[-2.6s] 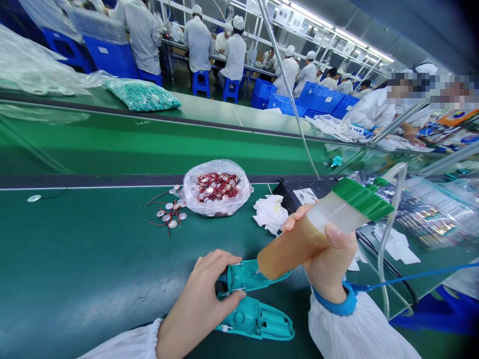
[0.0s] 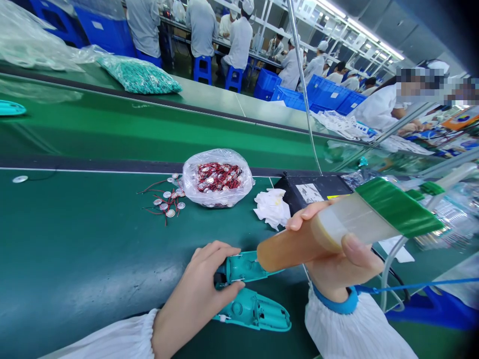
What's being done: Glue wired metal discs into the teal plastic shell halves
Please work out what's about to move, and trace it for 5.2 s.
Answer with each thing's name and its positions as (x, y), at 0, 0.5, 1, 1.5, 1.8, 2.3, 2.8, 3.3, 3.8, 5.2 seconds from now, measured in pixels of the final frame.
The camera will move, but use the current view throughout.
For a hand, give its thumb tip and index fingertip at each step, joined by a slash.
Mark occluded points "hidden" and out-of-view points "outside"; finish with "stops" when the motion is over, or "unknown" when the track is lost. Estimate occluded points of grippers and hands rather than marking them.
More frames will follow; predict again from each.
glue syringe with green cap: (335, 229) (334, 230) (334, 231) (338, 247) (342, 252) (345, 268) (336, 265) (335, 263) (329, 256) (332, 247)
left hand: (232, 280)/(244, 258) (234, 280)/(244, 257) (235, 279)/(244, 256) (238, 281)/(245, 256) (240, 283)/(244, 258) (242, 285)/(245, 261) (240, 287)/(244, 258) (240, 287)/(245, 258) (240, 284)/(245, 257) (237, 283)/(245, 258)
right hand: (344, 234)/(334, 206) (340, 235)/(330, 205) (335, 235)/(326, 207) (336, 262)/(334, 213) (336, 261)/(333, 220) (338, 284)/(336, 237) (345, 288)/(340, 228) (347, 281)/(339, 224) (341, 272)/(326, 221) (348, 259)/(338, 218)

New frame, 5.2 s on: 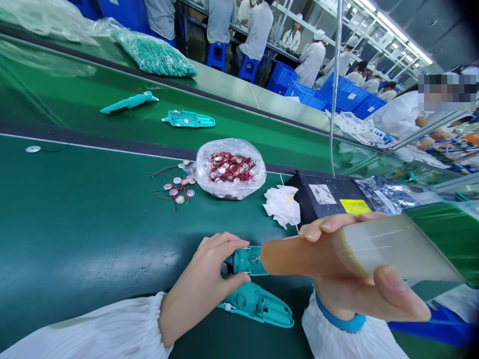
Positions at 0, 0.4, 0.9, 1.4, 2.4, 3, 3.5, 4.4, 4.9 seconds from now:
glue syringe with green cap: (363, 250) (368, 249) (414, 261) (401, 273) (367, 301) (366, 297) (361, 295) (357, 311) (353, 303)
teal plastic shell half: (257, 304) (257, 304) (257, 304) (257, 304) (245, 312) (245, 309) stops
left hand: (242, 275)/(252, 251) (243, 274)/(252, 249) (248, 276)/(251, 243) (207, 341)/(235, 296) (211, 312)/(234, 300) (210, 310)/(235, 296) (212, 313)/(234, 301) (213, 315)/(235, 292) (213, 315)/(235, 294)
right hand: (386, 266)/(372, 220) (382, 265)/(374, 219) outside/(428, 220) unknown

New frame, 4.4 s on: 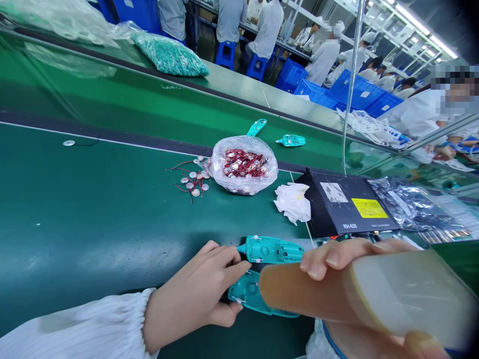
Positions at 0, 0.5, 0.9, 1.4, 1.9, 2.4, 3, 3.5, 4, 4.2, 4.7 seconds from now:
glue syringe with green cap: (374, 292) (369, 284) (365, 277) (370, 271) (375, 266) (376, 270) (393, 268) (417, 219) (360, 180) (352, 178) (342, 177)
teal plastic shell half: (255, 292) (256, 294) (255, 293) (255, 291) (260, 291) (260, 291) (261, 289) (272, 270) (272, 276) (274, 275) (276, 275)
left hand: (228, 299)/(248, 280) (227, 299)/(247, 281) (227, 298)/(250, 280) (228, 295)/(248, 283) (230, 293)/(251, 278) (230, 294)/(249, 279) (228, 298)/(247, 284) (237, 276)/(257, 251) (234, 281)/(253, 258) (236, 282)/(256, 257) (233, 285)/(253, 262)
right hand: (433, 343)/(383, 252) (434, 320)/(369, 242) (418, 317)/(365, 236) (428, 301)/(369, 233) (436, 299)/(375, 233) (425, 298)/(381, 238) (444, 296)/(385, 232) outside/(421, 194) (386, 166)/(380, 170) (365, 162)/(362, 169) (353, 163)/(350, 183)

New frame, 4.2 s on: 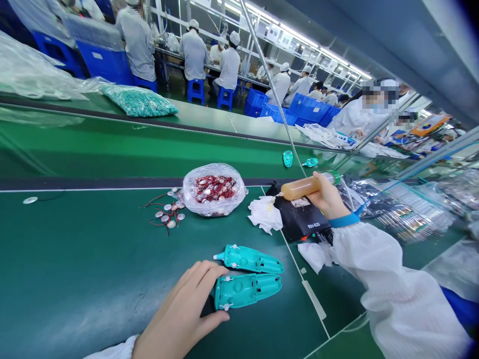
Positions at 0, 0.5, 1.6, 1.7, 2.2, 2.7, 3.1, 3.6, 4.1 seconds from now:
small white tissue: (312, 256) (312, 256) (309, 258) (294, 254) (294, 218) (310, 257) (311, 248) stops
wired metal disc: hidden hidden hidden hidden hidden hidden hidden (164, 220) (239, 289)
left hand: (220, 309)/(234, 277) (218, 314)/(232, 283) (217, 302)/(225, 280) (218, 302)/(228, 278) (217, 304)/(231, 280) (220, 308)/(234, 276) (177, 234)/(179, 231) (162, 223)/(165, 219) unknown
right hand: (314, 171)/(314, 177) (307, 173)/(310, 189) (314, 259)/(308, 262) (301, 254)/(295, 259) (293, 229)/(291, 230) (318, 262)/(316, 261) (323, 281)/(318, 264) (294, 281)/(286, 279) (246, 289)/(240, 295)

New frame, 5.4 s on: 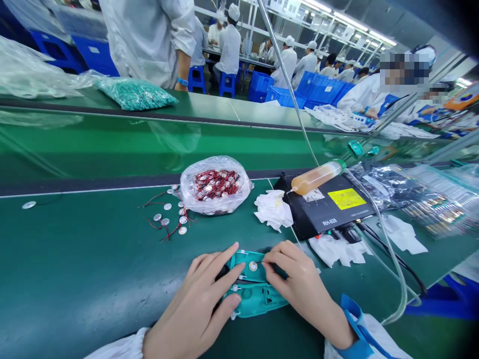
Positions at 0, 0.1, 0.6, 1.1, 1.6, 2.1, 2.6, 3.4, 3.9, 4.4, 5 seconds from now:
teal plastic shell half: (258, 299) (258, 299) (258, 299) (258, 299) (258, 299) (258, 299) (249, 306) stops
wired metal disc: hidden hidden hidden hidden (181, 223) (243, 326) (251, 302) (246, 298) stops
left hand: (234, 290)/(251, 264) (234, 290)/(251, 263) (235, 291)/(251, 262) (213, 267)/(225, 249) (175, 231)/(178, 233) (234, 328)/(245, 336) (234, 327)/(244, 291) (232, 324)/(242, 289) (233, 322)/(243, 287) (232, 321)/(244, 285) (233, 316)/(243, 286)
right hand: (269, 260)/(264, 268) (268, 260)/(263, 268) (266, 268)/(255, 271) (274, 265)/(262, 268) (290, 265)/(280, 265) (249, 315)/(241, 318) (267, 300)/(256, 303) (261, 296)/(253, 304) (262, 294)/(252, 295) (260, 288)/(254, 296) (261, 306)/(246, 305)

